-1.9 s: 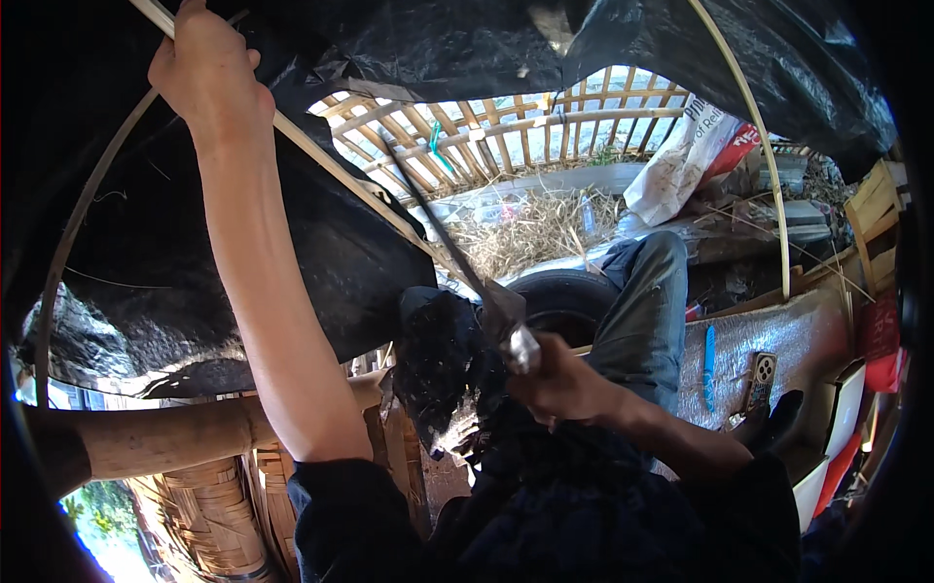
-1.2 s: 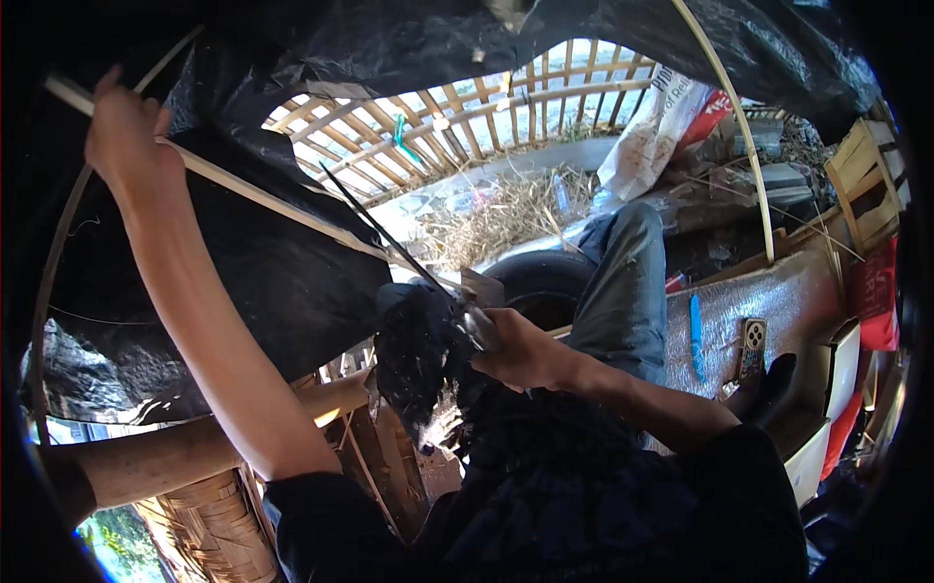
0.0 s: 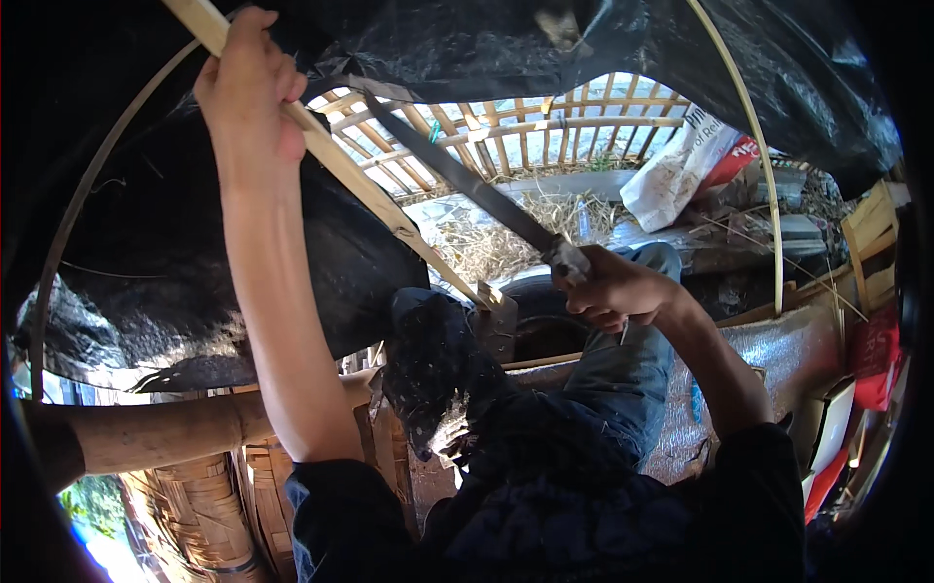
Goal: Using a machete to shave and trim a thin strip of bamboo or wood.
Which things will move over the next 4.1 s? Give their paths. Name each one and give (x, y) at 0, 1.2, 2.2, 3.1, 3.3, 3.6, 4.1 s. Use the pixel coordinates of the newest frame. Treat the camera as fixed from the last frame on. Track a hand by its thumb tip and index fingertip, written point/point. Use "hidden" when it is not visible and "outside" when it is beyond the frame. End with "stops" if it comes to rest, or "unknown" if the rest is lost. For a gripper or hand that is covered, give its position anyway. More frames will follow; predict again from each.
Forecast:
long bamboo strip: (334, 159) (340, 142) (340, 148) (288, 184) (288, 187) (309, 177) (324, 173)
machete with metal ferrule: (505, 210) (504, 221) (476, 262) (469, 255) (472, 271) (460, 282) (471, 274)
left hand: (274, 7)/(259, 44) (294, 6)/(266, 54) (289, 4)/(269, 50) (203, 58)/(217, 80) (211, 62)/(216, 104) (247, 49)/(243, 76) (266, 34)/(246, 81)
right hand: (567, 305)/(576, 298) (543, 321)/(550, 317) (507, 356)/(513, 355) (508, 375)/(505, 358) (514, 380)/(509, 366) (504, 388)/(503, 378) (512, 373)/(517, 368)

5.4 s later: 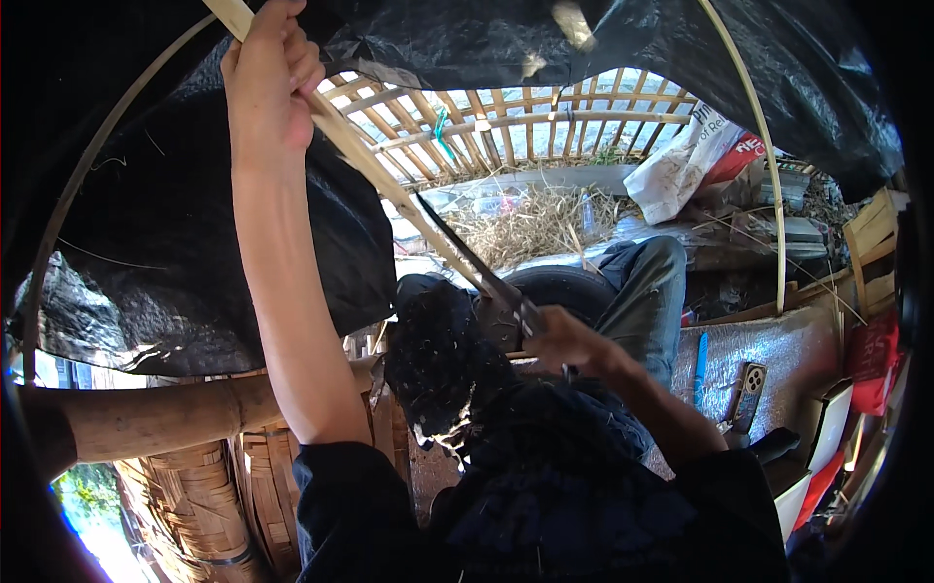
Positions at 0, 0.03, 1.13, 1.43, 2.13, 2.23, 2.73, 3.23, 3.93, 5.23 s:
long bamboo strip: (346, 141) (345, 139) (313, 157) (312, 158) (325, 134) (325, 136) (336, 143) (353, 147) (352, 121) (400, 111)
machete with metal ferrule: (487, 275) (488, 265) (505, 241) (518, 311) (504, 188) (504, 163) (493, 159) (501, 165) (489, 200) (497, 200)
left hand: outside/(273, 41) outside/(272, 42) (244, 35)/(235, 64) (242, 36)/(232, 67) (265, 5)/(267, 50) (262, 8)/(264, 56) (269, 13)/(278, 56) (275, 9)/(296, 49) outside/(300, 41) outside/(361, 21)
right hand: (527, 350)/(525, 348) (528, 343)/(526, 340) (540, 331)/(547, 331) (530, 366)/(538, 371) (543, 314)/(548, 309) (538, 317)/(542, 301) (516, 324)/(531, 314) (519, 337)/(514, 289) (522, 333)/(521, 315) (543, 337)/(550, 327)

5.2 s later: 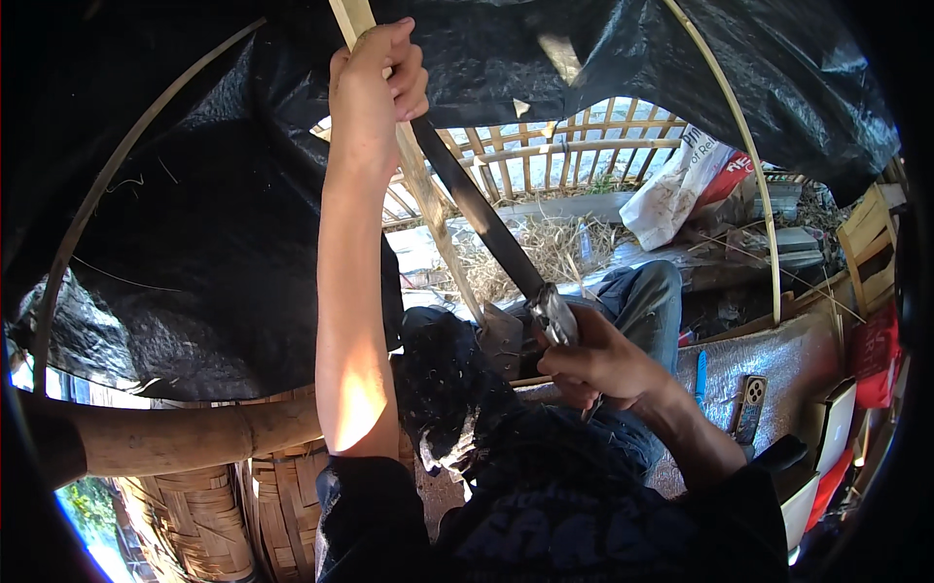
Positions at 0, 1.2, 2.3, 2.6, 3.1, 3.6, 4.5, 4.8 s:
long bamboo strip: (410, 159) (413, 200) (358, 189) (373, 193) (371, 189) (362, 187) (376, 196) (390, 200)
machete with metal ferrule: (498, 238) (519, 228) (480, 239) (461, 267) (475, 259) (486, 273) (485, 283) (490, 234)
left hand: (398, 24)/(374, 75) (370, 30)/(383, 69) (325, 97)/(321, 117) (343, 86)/(344, 95) (336, 89)/(342, 103) (326, 89)/(323, 122) (342, 86)/(341, 114) (358, 85)/(356, 110)
right hand: (543, 362)/(549, 353) (546, 357)/(554, 337) (514, 369)/(506, 344) (497, 402)/(491, 376) (519, 376)/(507, 347) (516, 373)/(520, 367) (519, 383)/(525, 385) (521, 387)/(516, 370)

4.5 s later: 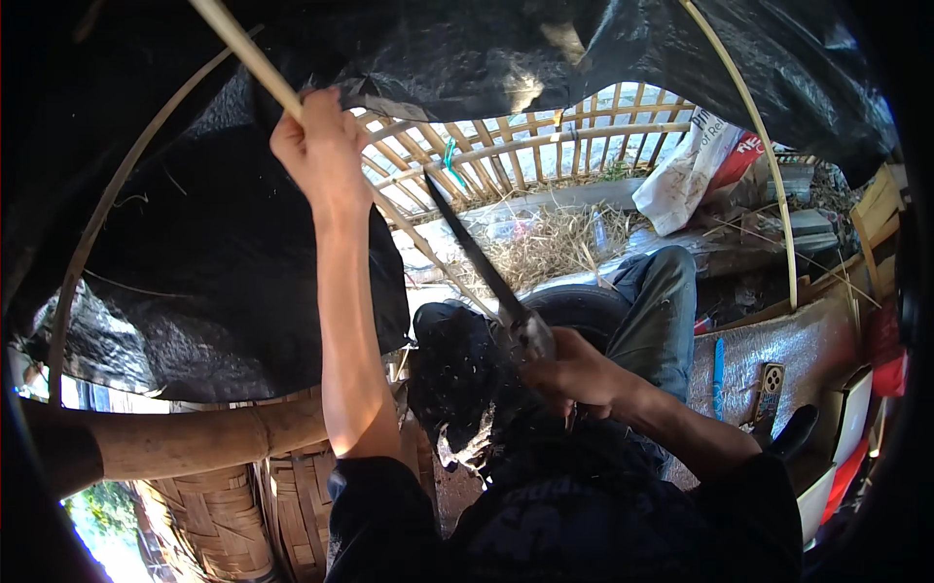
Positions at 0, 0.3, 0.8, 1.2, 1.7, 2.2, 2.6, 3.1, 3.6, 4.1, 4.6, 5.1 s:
long bamboo strip: (372, 194) (386, 197) (398, 191) (382, 202) (389, 197) (404, 190) (392, 204) (375, 194) (377, 195) (381, 195) (376, 200) (371, 199)
machete with metal ferrule: (490, 275) (491, 226) (497, 244) (504, 189) (493, 210) (490, 244) (509, 186) (502, 217) (506, 201) (500, 211) (508, 203) (505, 211)
left hand: (330, 87)/(331, 115) (345, 85)/(345, 110) (362, 72)/(357, 102) (341, 92)/(343, 107) (346, 82)/(343, 108) (362, 75)/(368, 100) (342, 86)/(350, 119) (335, 89)/(337, 112) (332, 89)/(332, 115) (338, 80)/(334, 109) (328, 91)/(332, 113) (323, 95)/(323, 122)
right hand: (528, 377)/(535, 379) (529, 381)/(523, 364) (524, 375)/(518, 343) (537, 349)/(530, 318) (526, 374)/(515, 335) (528, 369)/(526, 356) (542, 333)/(544, 326) (543, 363)/(545, 344) (531, 354)/(531, 328) (542, 346)/(548, 333) (537, 348)/(545, 299) (540, 341)/(546, 326)

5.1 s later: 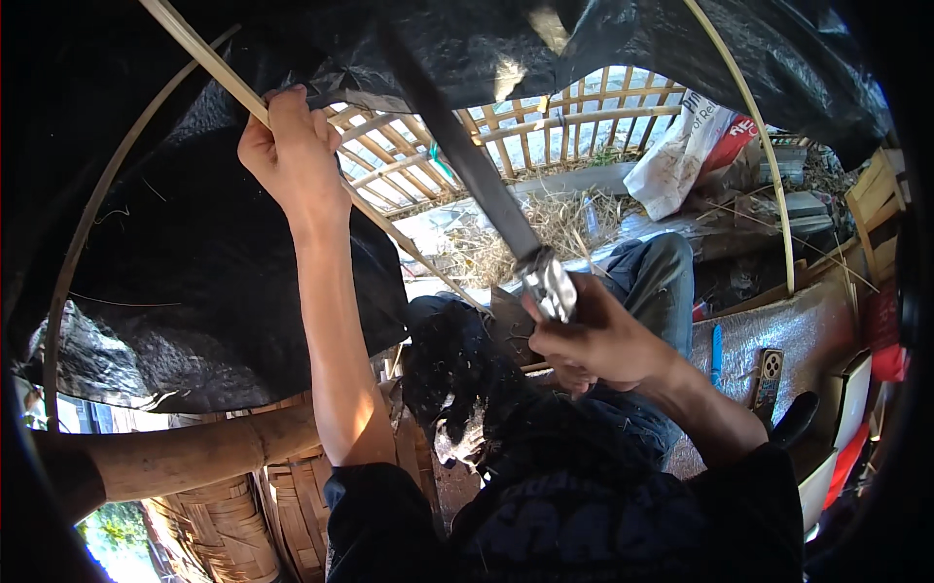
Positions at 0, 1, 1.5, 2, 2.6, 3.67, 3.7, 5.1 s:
long bamboo strip: (353, 195) (354, 200) (347, 202) (347, 205) (347, 201) (329, 226) (330, 226) (312, 243)
machete with metal ferrule: (496, 203) (462, 204) (464, 200) (470, 198) (502, 192) (449, 254) (450, 257) (455, 260)
left hand: (298, 88)/(299, 117) (296, 87)/(294, 120) (286, 94)/(286, 125) (282, 99)/(285, 133) (286, 94)/(292, 113) (236, 133)/(240, 176) (237, 132)/(243, 173) (218, 157)/(229, 199)
right hand: (537, 339)/(542, 323) (513, 340)/(514, 292) (508, 346)/(512, 309) (505, 341)/(512, 317) (524, 337)/(532, 318) (500, 372)/(493, 338) (498, 369)/(492, 332) (509, 361)/(508, 354)

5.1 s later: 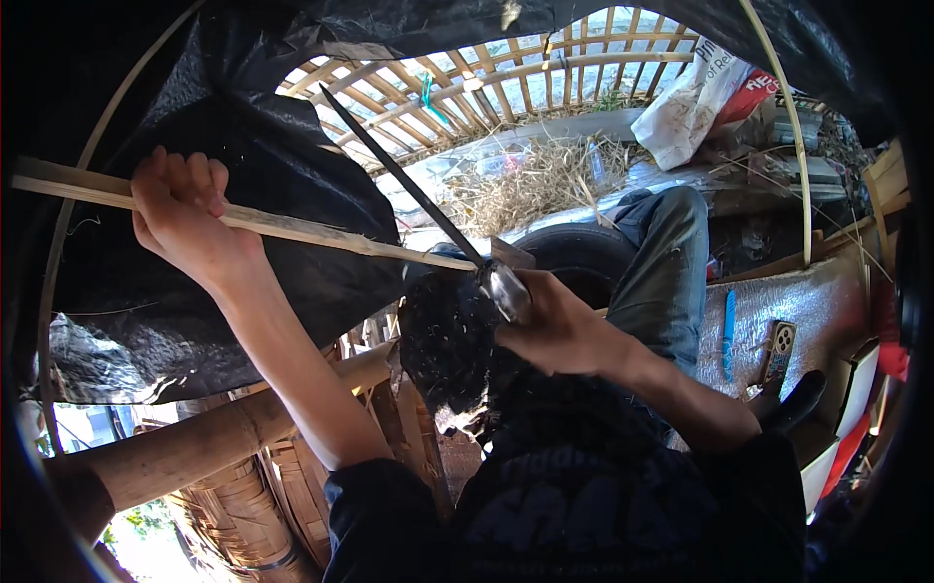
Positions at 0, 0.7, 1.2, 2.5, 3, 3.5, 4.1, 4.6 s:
long bamboo strip: (269, 223) (280, 226) (286, 226) (278, 253) (279, 261) (271, 262) (275, 276) (249, 222)
machete with metal ferrule: (442, 222) (470, 298) (435, 230) (451, 277) (447, 247) (472, 245) (513, 250) (456, 192)
left hand: (156, 149)/(171, 193) (159, 141)/(174, 190) (162, 140)/(170, 203) (141, 193)/(165, 247) (141, 203)/(168, 257) (139, 209)/(165, 256) (129, 244)/(151, 276) (162, 174)/(169, 149)
right hand: (505, 334)/(505, 324) (512, 356)/(507, 323) (504, 343)/(497, 331) (492, 341)/(492, 318) (507, 340)/(511, 328) (515, 305)/(520, 305) (562, 310)/(562, 309) (527, 334)/(524, 303)

